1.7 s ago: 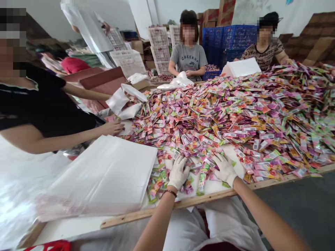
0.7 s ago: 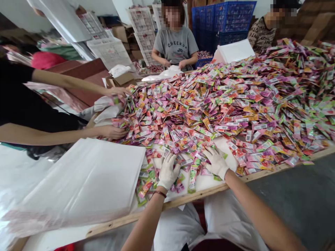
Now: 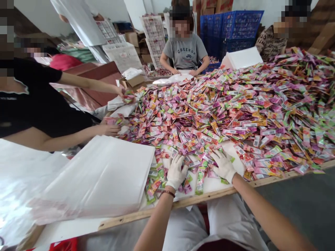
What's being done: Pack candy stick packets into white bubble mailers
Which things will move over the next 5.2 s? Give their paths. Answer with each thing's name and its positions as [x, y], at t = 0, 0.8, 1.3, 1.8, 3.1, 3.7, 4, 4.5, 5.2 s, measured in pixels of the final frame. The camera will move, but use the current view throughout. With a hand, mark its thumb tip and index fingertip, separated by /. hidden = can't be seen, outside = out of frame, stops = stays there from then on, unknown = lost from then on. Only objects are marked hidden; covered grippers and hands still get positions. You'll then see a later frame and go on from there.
bunch of colorful candy stick packets: hidden hidden hidden hidden [198, 172] [185, 173] stops
left hand: [186, 163]/[186, 158] [186, 161]/[186, 157] [186, 162]/[186, 158] [186, 162]/[186, 157] [195, 168]/[196, 165] [191, 151]/[192, 148] [186, 159]/[187, 158] [170, 163]/[174, 156] [183, 153]/[179, 151]
right hand: [211, 165]/[208, 154] [211, 165]/[208, 152] [210, 164]/[208, 153] [211, 164]/[208, 153] [205, 182]/[201, 182] [218, 151]/[221, 146] [218, 157]/[219, 151] [222, 150]/[221, 148] [206, 143]/[208, 138]

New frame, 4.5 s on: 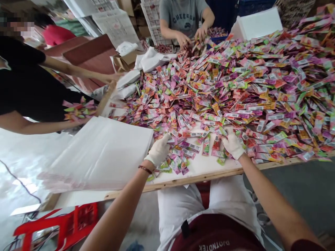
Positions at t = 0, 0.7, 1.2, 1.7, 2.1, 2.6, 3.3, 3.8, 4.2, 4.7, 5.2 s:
bunch of colorful candy stick packets: [179, 155] [179, 155] [179, 155] [173, 150] [177, 152] [179, 158] [181, 160] [184, 156] stops
left hand: [167, 145]/[172, 139] [180, 137]/[176, 134] [168, 142]/[168, 139] [162, 141]/[166, 135] [173, 136]/[178, 134] [171, 159]/[177, 151] [187, 152]/[190, 142] [185, 152]/[187, 145] [185, 151]/[187, 146] [185, 151]/[189, 149] [187, 152]/[189, 150]
right hand: [221, 135]/[221, 133] [205, 128]/[208, 123] [213, 129]/[211, 125] [182, 138]/[183, 134] [184, 144]/[184, 138] [212, 140]/[203, 134] unknown

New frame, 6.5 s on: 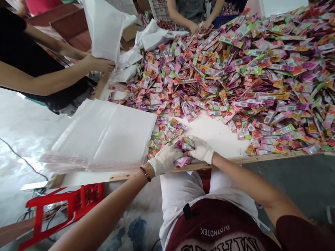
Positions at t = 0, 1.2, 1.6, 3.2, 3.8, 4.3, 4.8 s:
white bubble mailer: [126, 138] [126, 138] [126, 138] [126, 138] [121, 138] [180, 133] [178, 133]
bunch of colorful candy stick packets: [183, 150] [187, 145] [189, 132] [213, 137] [211, 141] [207, 139] [203, 138]
left hand: [177, 161]/[182, 160] [186, 147]/[192, 145] [194, 130]/[192, 134] [205, 134]/[206, 128] [116, 157]/[121, 153] [201, 142]/[203, 141] [195, 136]/[198, 139]

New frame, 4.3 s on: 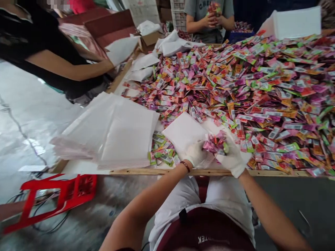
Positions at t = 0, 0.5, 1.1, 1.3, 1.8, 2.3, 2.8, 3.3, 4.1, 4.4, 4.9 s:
white bubble mailer: [186, 137] [185, 136] [191, 128] [190, 125] [189, 124] [191, 128] [170, 129] [171, 133] [183, 139] [188, 141] [212, 127]
bunch of colorful candy stick packets: [211, 146] [208, 144] hidden hidden hidden [219, 129] [206, 123] [208, 132] [227, 132] [222, 121] [229, 99]
left hand: [205, 148]/[207, 148] [200, 141]/[203, 144] [202, 139]/[203, 138] [203, 139]/[203, 140] [209, 141]/[211, 142] [202, 119]/[206, 121] [194, 116]/[197, 119] [197, 123]/[199, 127] unknown

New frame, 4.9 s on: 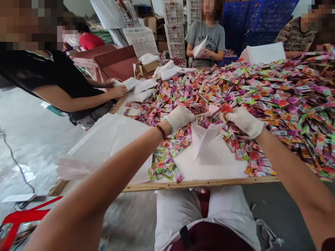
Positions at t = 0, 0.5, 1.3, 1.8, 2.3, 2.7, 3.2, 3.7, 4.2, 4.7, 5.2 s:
white bubble mailer: [204, 137] [200, 159] [200, 163] [197, 164] [205, 168] [207, 174] [206, 168] [206, 168] [202, 171] [201, 162] [198, 170]
bunch of colorful candy stick packets: [217, 114] [225, 184] hidden hidden hidden hidden hidden hidden hidden hidden hidden
left hand: [194, 119]/[193, 120] [219, 176]/[218, 174] [222, 202]/[221, 214] [213, 201]/[211, 213] [211, 204]/[209, 218] [196, 190]/[195, 201] [193, 196]/[193, 203] [194, 191]/[192, 203] [182, 195]/[186, 187] [188, 184]/[184, 191] [192, 171]/[195, 168]
right hand: [224, 118]/[229, 120] [224, 191]/[229, 203] [214, 183]/[213, 179] [213, 190]/[214, 186] unknown

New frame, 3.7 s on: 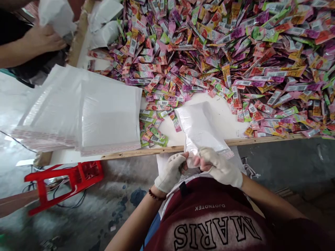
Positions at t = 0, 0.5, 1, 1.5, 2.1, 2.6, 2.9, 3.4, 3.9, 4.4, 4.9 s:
white bubble mailer: [202, 132] [197, 135] [195, 126] [192, 137] outside stops
small bunch of red candy packets: hidden hidden hidden hidden [236, 93] [210, 121] [207, 122] [215, 123] [215, 123] [214, 124] [208, 109]
green and red candy packet: hidden hidden hidden hidden hidden hidden hidden [239, 113] [226, 115] [221, 126] [200, 133]
left hand: [188, 155]/[186, 165] [176, 158]/[179, 151] [182, 149]/[177, 155] [185, 138]/[188, 133] [173, 92]/[167, 89] [173, 117]/[175, 110] [183, 127]/[186, 125] [200, 126]/[209, 120] [202, 125]/[208, 122] unknown
right hand: [204, 167]/[206, 170] [234, 153]/[225, 148] [215, 145]/[216, 147] [208, 138]/[204, 118] [226, 101]/[226, 90] [221, 116]/[215, 109] [219, 122]/[215, 118] [256, 105]/[249, 100] [231, 118]/[229, 114] [223, 131]/[222, 126] [208, 139]/[206, 129]

